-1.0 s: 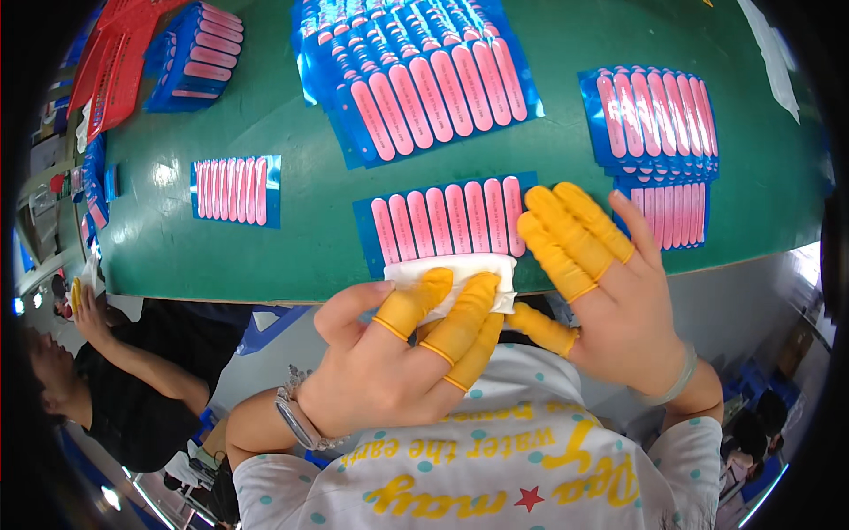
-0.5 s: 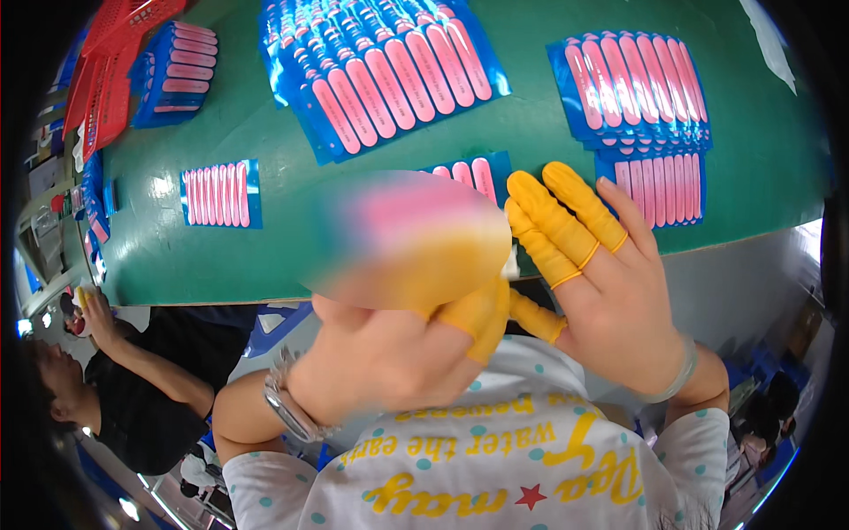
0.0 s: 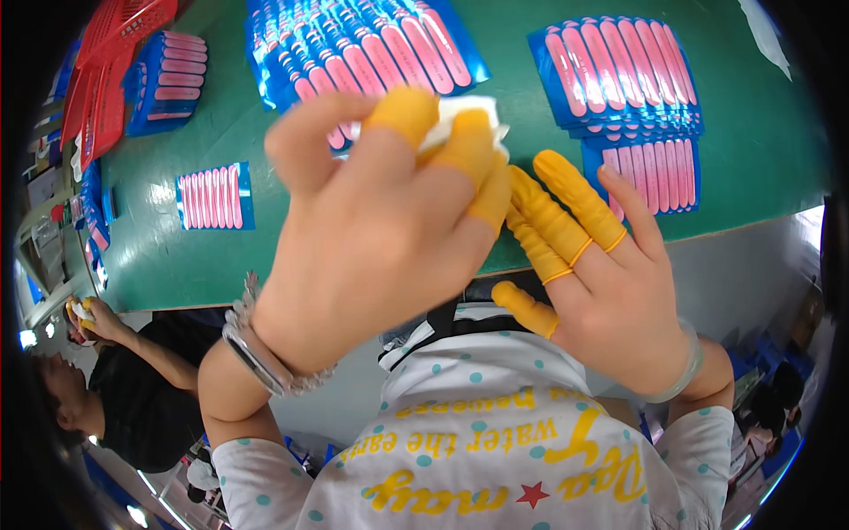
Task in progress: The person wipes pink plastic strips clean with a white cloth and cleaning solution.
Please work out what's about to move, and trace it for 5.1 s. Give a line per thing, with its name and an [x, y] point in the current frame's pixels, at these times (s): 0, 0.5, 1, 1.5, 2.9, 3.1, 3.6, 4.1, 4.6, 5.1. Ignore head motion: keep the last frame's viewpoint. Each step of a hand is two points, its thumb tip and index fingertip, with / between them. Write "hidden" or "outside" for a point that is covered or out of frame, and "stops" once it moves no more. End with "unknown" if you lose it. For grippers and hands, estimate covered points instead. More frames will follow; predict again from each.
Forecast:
white cloth: [451, 126] [383, 289] [320, 279] [328, 245] [414, 190] [435, 252] [452, 211] [444, 162] [409, 292] [258, 251]
blue sheet of pink strips: [413, 204] [413, 204] [585, 145] [617, 64] [617, 64] [617, 64] [617, 64] [617, 64] [617, 64] hidden
blue sheet of pink strips: [382, 69] [382, 69] [382, 69] [382, 69] [382, 69] [382, 69] [382, 69] [382, 69] [382, 69] [624, 79]
left hand: [437, 235]/[472, 181] [372, 343]/[387, 333] [313, 316]/[316, 305] [315, 296]/[319, 274] [431, 307]/[459, 272] [446, 324]/[472, 290] [447, 292]/[485, 257] [454, 251]/[492, 211] [402, 354]/[425, 330] [208, 280]/[203, 221]
right hand: [518, 284]/[522, 220] [534, 292]/[506, 214] [660, 228]/[635, 196] [527, 197]/[512, 97] [500, 309]/[502, 203] [500, 300]/[504, 205] [525, 282]/[527, 213] [534, 276]/[530, 216] [537, 280]/[511, 217] [684, 194]/[654, 148]

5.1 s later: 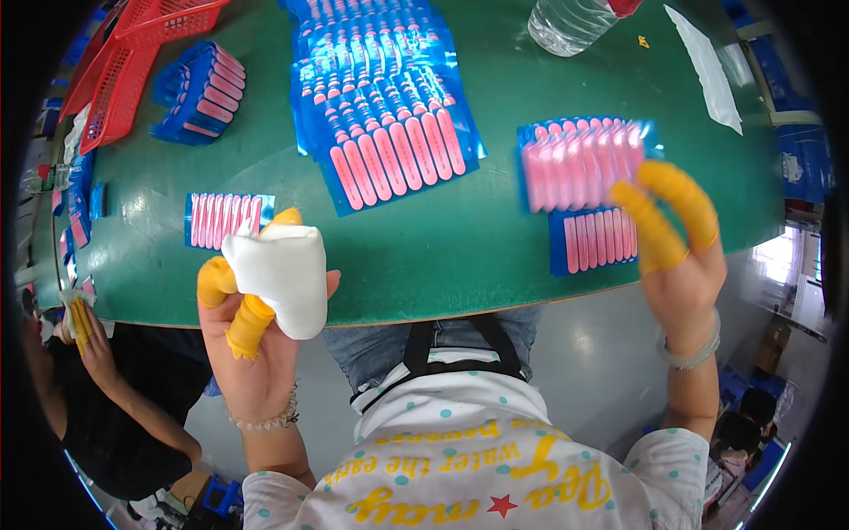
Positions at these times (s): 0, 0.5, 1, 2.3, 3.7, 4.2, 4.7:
white cloth: [283, 276] [340, 188] [410, 241] [428, 302] [273, 281] [285, 244] [298, 239]
blue sheet of pink strips: [586, 167] [582, 150] [582, 150] [582, 150] [582, 150] [582, 150] hidden
blue sheet of pink strips: [398, 158] [398, 158] [429, 248] [414, 266] [414, 266] [526, 231] [578, 154]
left hand: [230, 293]/[232, 237] [310, 230]/[301, 189] [383, 300]/[411, 261] [423, 352]/[446, 323] [272, 318]/[274, 289] [272, 286]/[261, 261] [287, 286]/[283, 256]
right hand: [626, 247]/[604, 216] [459, 275]/[469, 166] [456, 357]/[465, 262] [484, 340]/[488, 265] [503, 317]/[505, 248] [589, 290]/[569, 266] [577, 250]/[562, 198]

